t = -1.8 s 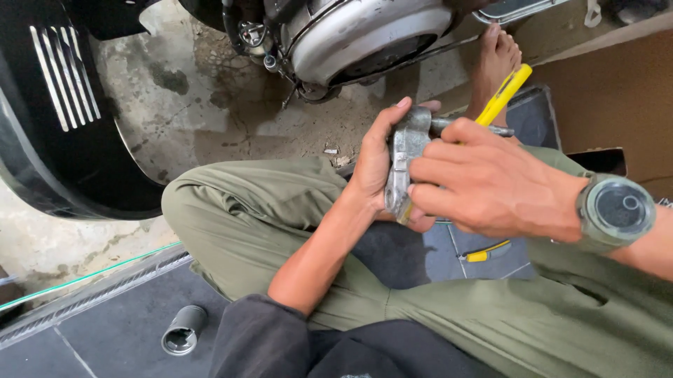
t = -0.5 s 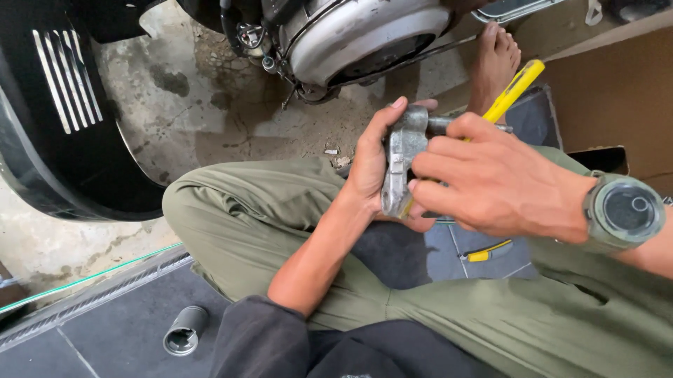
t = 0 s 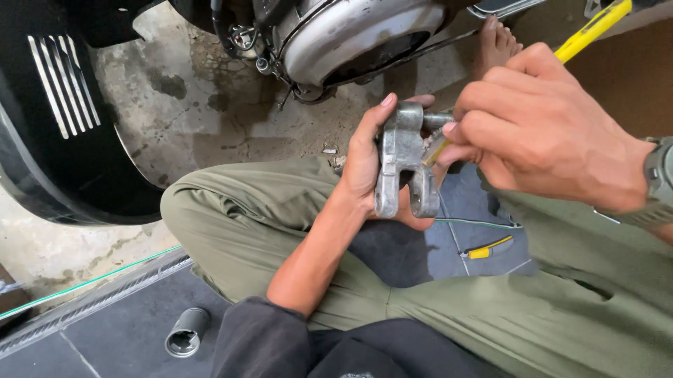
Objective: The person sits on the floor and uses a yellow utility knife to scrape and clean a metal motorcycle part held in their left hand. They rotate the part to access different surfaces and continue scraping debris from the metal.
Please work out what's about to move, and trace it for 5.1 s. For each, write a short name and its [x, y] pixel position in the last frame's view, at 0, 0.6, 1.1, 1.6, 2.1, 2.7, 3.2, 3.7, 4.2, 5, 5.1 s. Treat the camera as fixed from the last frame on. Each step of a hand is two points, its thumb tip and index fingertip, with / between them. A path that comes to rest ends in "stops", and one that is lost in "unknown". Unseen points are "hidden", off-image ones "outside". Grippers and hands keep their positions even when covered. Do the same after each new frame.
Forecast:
forked metal motorcycle part with shaft: [403, 153] [407, 158] [403, 155] [407, 153] [409, 156] [408, 156] [412, 159] [414, 163] stops
long yellow-handled scraping tool: [568, 50] [567, 73] [565, 104] [559, 123] [566, 114] [557, 124] [570, 105] [572, 118] [571, 116] [566, 75] [567, 78]
left hand: [391, 97]/[428, 101] [384, 94]/[440, 103] [366, 92]/[424, 95] [371, 96]/[426, 96] [374, 99]/[430, 98] [373, 100]/[429, 100] [380, 98]/[434, 102] [385, 99]/[439, 106] [395, 97]/[448, 112] [389, 102]/[451, 111] [391, 110]/[444, 109]
right hand: [440, 139]/[482, 138] [458, 161]/[466, 141] [459, 171]/[460, 153] [446, 175]/[457, 165] [453, 173]/[457, 165] [441, 178]/[461, 174] [451, 161]/[462, 153] [442, 166]/[457, 158] [439, 160]/[464, 153] [522, 71]/[530, 53] [520, 74]/[530, 55]

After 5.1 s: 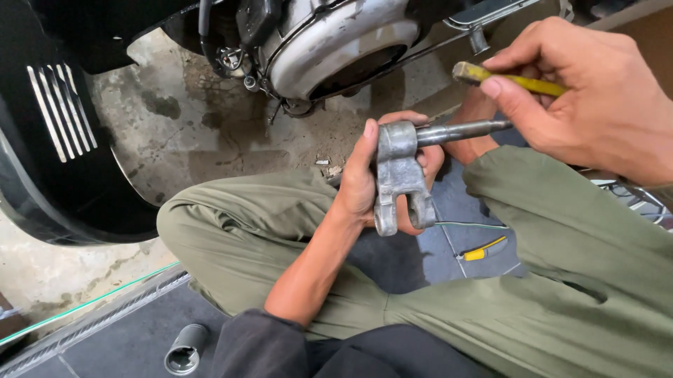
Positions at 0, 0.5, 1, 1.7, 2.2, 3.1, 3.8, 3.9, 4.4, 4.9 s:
forked metal motorcycle part with shaft: [401, 172] [399, 177] [409, 192] [397, 190] [412, 213] [402, 214] [398, 219] [400, 219] [404, 213] [392, 208]
long yellow-handled scraping tool: [532, 85] [501, 105] [502, 96] [496, 151] [495, 160] [627, 147] [599, 164] [603, 156] [596, 149] [587, 155]
left hand: [372, 122]/[422, 119] [386, 150]/[405, 123] [362, 164]/[414, 130] [355, 159]/[394, 130] [386, 191]/[404, 129] [368, 180]/[386, 138] [375, 180]/[396, 141] [378, 181]/[399, 145] [382, 173]/[404, 140] [363, 167]/[386, 135]
right hand: [489, 83]/[497, 65] [466, 141]/[472, 100] [462, 120]/[469, 84] [463, 166]/[458, 141] [472, 178]/[469, 150] [443, 182]/[471, 176] [434, 210]/[467, 209] [440, 188]/[467, 199] [439, 200]/[461, 197] [441, 199]/[461, 197]

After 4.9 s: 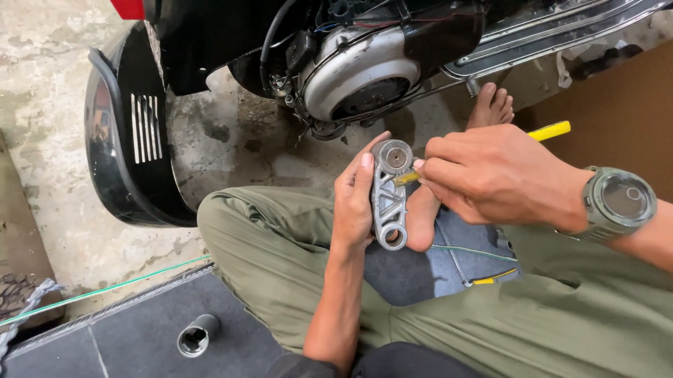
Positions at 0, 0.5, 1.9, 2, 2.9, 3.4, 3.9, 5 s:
forked metal motorcycle part with shaft: [391, 194] [392, 194] [407, 196] [404, 194] [411, 218] [388, 198] [393, 193] [401, 194]
long yellow-handled scraping tool: [537, 134] [539, 136] [548, 139] [552, 142] [561, 203] [525, 166] [518, 160] [539, 151]
left hand: [368, 155]/[388, 136] [370, 155]/[390, 135] [388, 157]/[407, 140] [382, 154]/[402, 136] [391, 177]/[411, 156] [364, 160]/[384, 139] [375, 155]/[392, 138] [380, 158]/[395, 141]
right hand: [428, 177]/[444, 176] [429, 176]/[447, 176] [430, 175]/[455, 178] [433, 178]/[452, 177] [435, 220]/[456, 224] [408, 194]/[431, 198] [404, 186]/[427, 184] [418, 174]/[440, 173]

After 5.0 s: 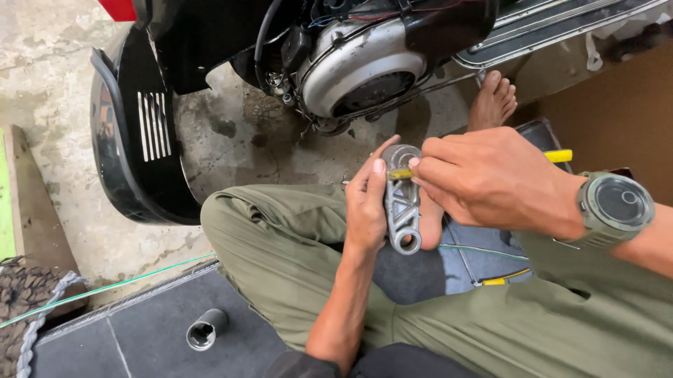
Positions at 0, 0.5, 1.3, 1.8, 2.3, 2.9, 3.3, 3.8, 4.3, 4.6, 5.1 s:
forked metal motorcycle part with shaft: [403, 197] [404, 199] [366, 193] [394, 195] [395, 188] [396, 180] [403, 179] [401, 182] [405, 191] [401, 192] [408, 185]
long yellow-handled scraping tool: [551, 156] [555, 157] [583, 137] [529, 120] [512, 90] [504, 100] [515, 88] [546, 86] [507, 91] [496, 92] [528, 79]
left hand: [380, 161]/[398, 141] [382, 162]/[399, 142] [330, 163]/[353, 131] [361, 172]/[372, 137] [362, 175]/[368, 132] [361, 168]/[363, 130] [365, 172]/[367, 133] [355, 174]/[365, 146] [360, 177]/[379, 148] [358, 178]/[384, 152] [356, 174]/[372, 157]
right hand: [420, 179]/[442, 178] [420, 177]/[445, 177] [445, 154]/[464, 158] [420, 163]/[427, 164] [453, 146]/[430, 154] [430, 165]/[423, 163] [438, 159]/[422, 152] [450, 137]/[453, 148] [409, 187]/[430, 172] [399, 188]/[433, 182] [418, 153]/[446, 151]

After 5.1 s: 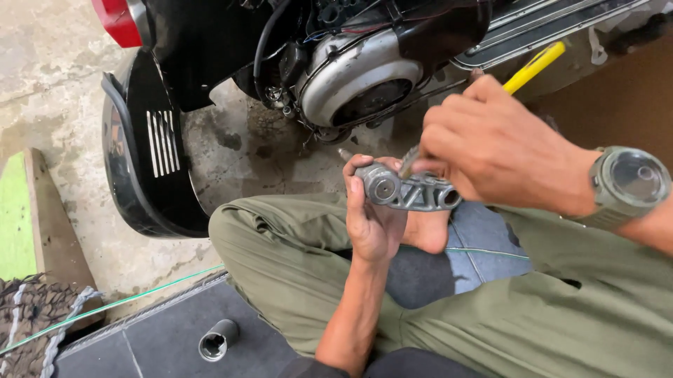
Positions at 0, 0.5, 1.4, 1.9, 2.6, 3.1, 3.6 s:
forked metal motorcycle part with shaft: [406, 190] [381, 185] [380, 184] [403, 192] [405, 191] stops
long yellow-handled scraping tool: [517, 81] [467, 113] [474, 114] [546, 46] [512, 85] [497, 84] [524, 94]
right hand: [413, 159]/[441, 156] [409, 179]/[417, 200] [393, 218]/[425, 205] [460, 102]/[466, 125] [413, 155]/[437, 167] [416, 145]/[424, 164] [429, 161]/[448, 175]

